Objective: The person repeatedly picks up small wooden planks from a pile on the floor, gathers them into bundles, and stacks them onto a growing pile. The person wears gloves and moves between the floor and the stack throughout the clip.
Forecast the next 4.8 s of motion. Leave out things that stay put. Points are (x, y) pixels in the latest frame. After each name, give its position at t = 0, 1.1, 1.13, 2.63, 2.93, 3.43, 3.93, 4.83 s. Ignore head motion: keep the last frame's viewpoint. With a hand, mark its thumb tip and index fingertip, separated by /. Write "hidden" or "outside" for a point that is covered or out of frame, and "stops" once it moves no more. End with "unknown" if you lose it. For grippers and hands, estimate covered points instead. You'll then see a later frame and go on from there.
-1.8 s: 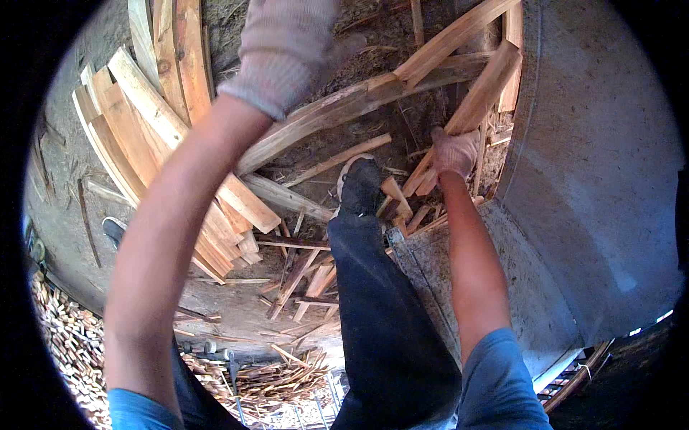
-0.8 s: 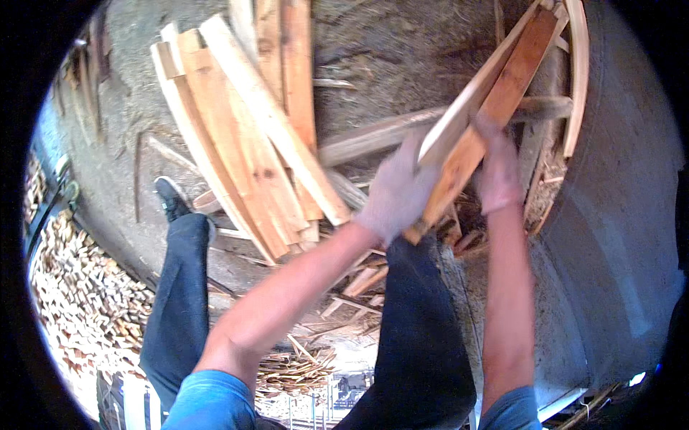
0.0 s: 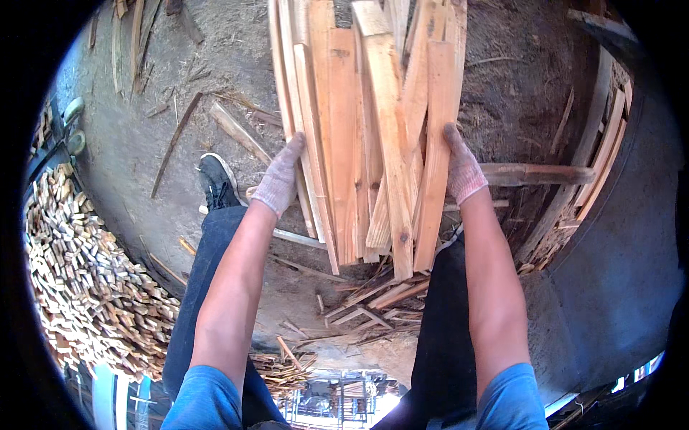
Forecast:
bundle of long wooden planks: (371, 134) (371, 141) (373, 146) (342, 329) hidden hidden (105, 390) (180, 380)
left hand: (304, 135)/(315, 140) (324, 127)/(341, 126) (326, 130)/(340, 129) (288, 296)/(340, 266) outside/(129, 324) (113, 418)/(101, 378) (124, 400)/(120, 379) (184, 374)/(187, 378)
right hand: (439, 125)/(421, 129) (424, 133)/(402, 127) (422, 136)/(400, 130) (412, 308)/(398, 288) unknown

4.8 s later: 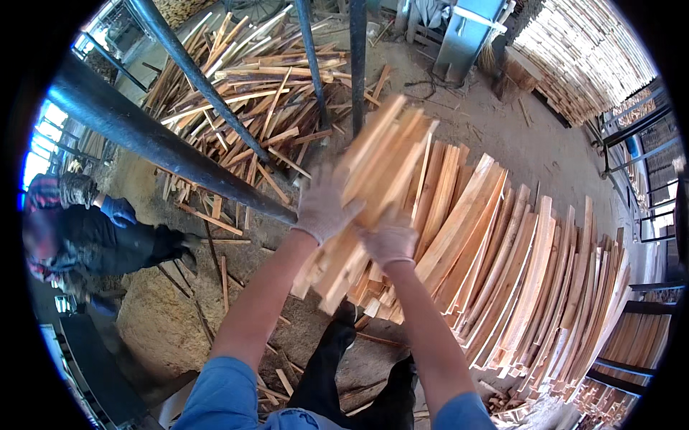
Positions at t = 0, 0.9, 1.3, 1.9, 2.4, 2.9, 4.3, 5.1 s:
bundle of long wooden planks: (364, 196) (380, 219) (380, 219) hidden hidden hidden hidden hidden
left hand: (357, 199)/(338, 165) (338, 320)/(342, 289) (441, 388)/(439, 374) (505, 405)/(502, 402) outside/(495, 424) outside outside outside
right hand: (361, 225)/(397, 210) outside outside outside outside outside outside outside

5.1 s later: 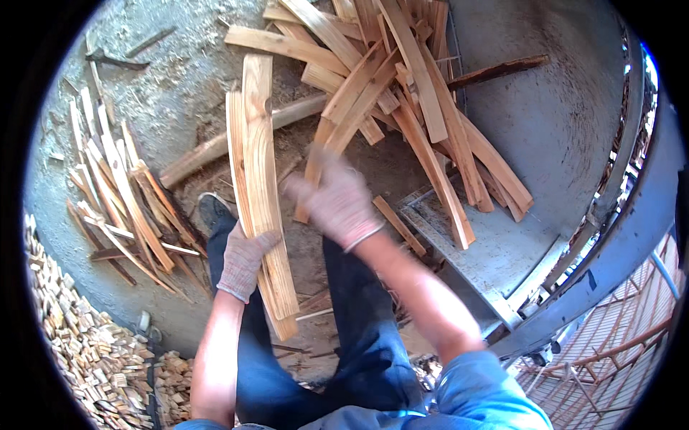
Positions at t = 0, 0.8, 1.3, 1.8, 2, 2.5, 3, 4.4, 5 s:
bundle of short wooden planks: (258, 193) (396, 194) (428, 182) (396, 237) (384, 280) (291, 236) (286, 249) (259, 193) (268, 202)
left hand: (279, 233)/(271, 217) (402, 198)/(402, 188) (420, 178)/(417, 173) (385, 255)/(385, 251) (381, 316)/(390, 306) (280, 250)/(291, 243) (310, 287)/(287, 268) (286, 213)/(296, 203) (287, 218)/(296, 209)
right hand: (294, 181)/(321, 149) (452, 163)/(456, 156) (443, 157)/(434, 166) (412, 243)/(406, 241) (408, 304)/(404, 291) (284, 206)/(280, 213) (297, 254)/(294, 236) (278, 199)/(285, 162) (269, 188)/(281, 190)

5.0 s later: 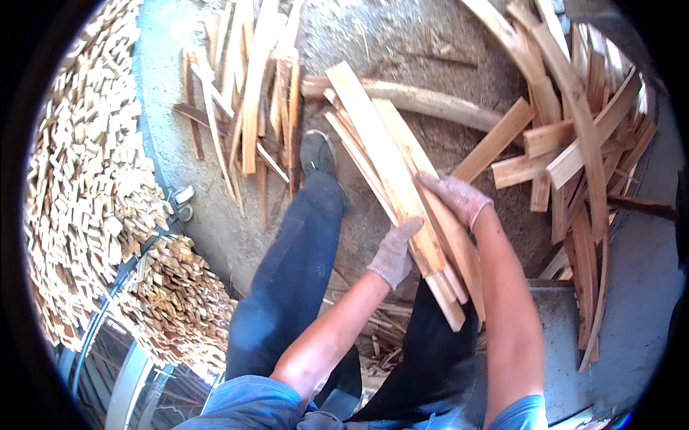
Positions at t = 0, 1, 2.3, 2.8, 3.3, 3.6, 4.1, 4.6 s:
bundle of flat wooden planks: hidden hidden hidden hidden hidden hidden (474, 154) (548, 130)

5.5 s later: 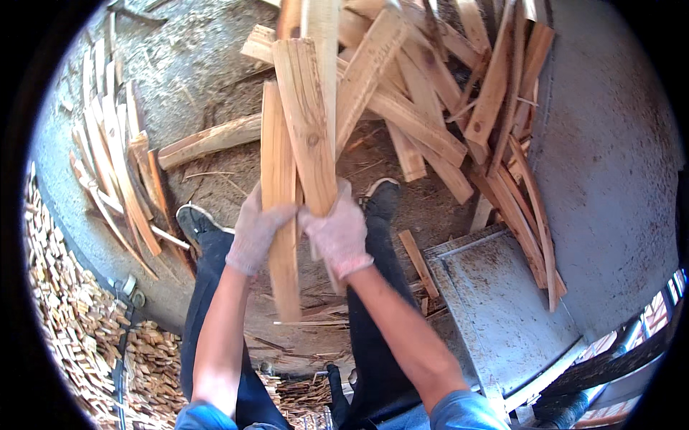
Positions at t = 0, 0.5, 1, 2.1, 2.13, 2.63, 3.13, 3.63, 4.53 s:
bundle of flat wooden planks: (296, 150) (250, 144) (251, 148) (244, 147) (243, 148) (295, 118) (297, 135) (301, 136) (341, 351)
narrow plank with dark knots: (291, 19) (297, 82) (325, 29) (163, 169) stops
left hand: (295, 203)/(287, 182) (232, 142)/(221, 144) (245, 135)/(208, 128) (230, 168)/(216, 175) (227, 166)/(218, 175) (246, 137)/(249, 139) (266, 152)/(276, 143) (291, 134)/(302, 130) (330, 364)/(347, 344)
right hand: (302, 207)/(330, 186) (273, 185)/(308, 149) (335, 74)/(361, 53) (413, 64)/(444, 82) (409, 64)/(441, 83) (340, 106)/(374, 92) (315, 97)/(345, 73) (293, 95)/(315, 88) (317, 320)/(347, 305)

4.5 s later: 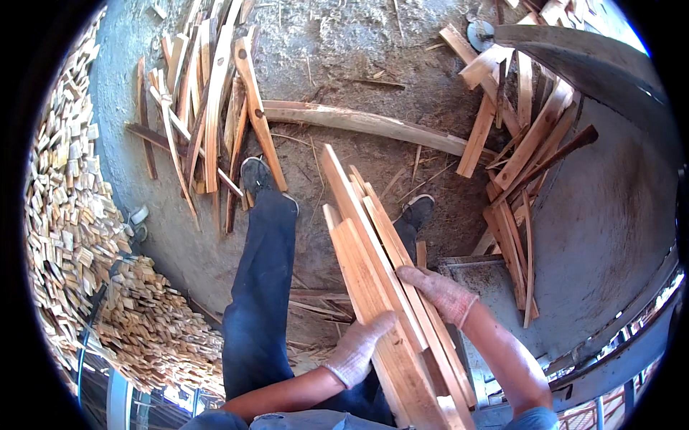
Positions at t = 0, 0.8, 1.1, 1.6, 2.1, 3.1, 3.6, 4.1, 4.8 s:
bundle of flat wooden planks: (393, 301) (346, 250) (135, 316) hidden hidden hidden hidden hidden hidden
left hand: (388, 306)/(391, 301) (351, 269)/(354, 242) (219, 401)/(197, 287) unknown
right hand: (398, 264)/(397, 271) (377, 278)/(373, 247) outside/(202, 334) unknown

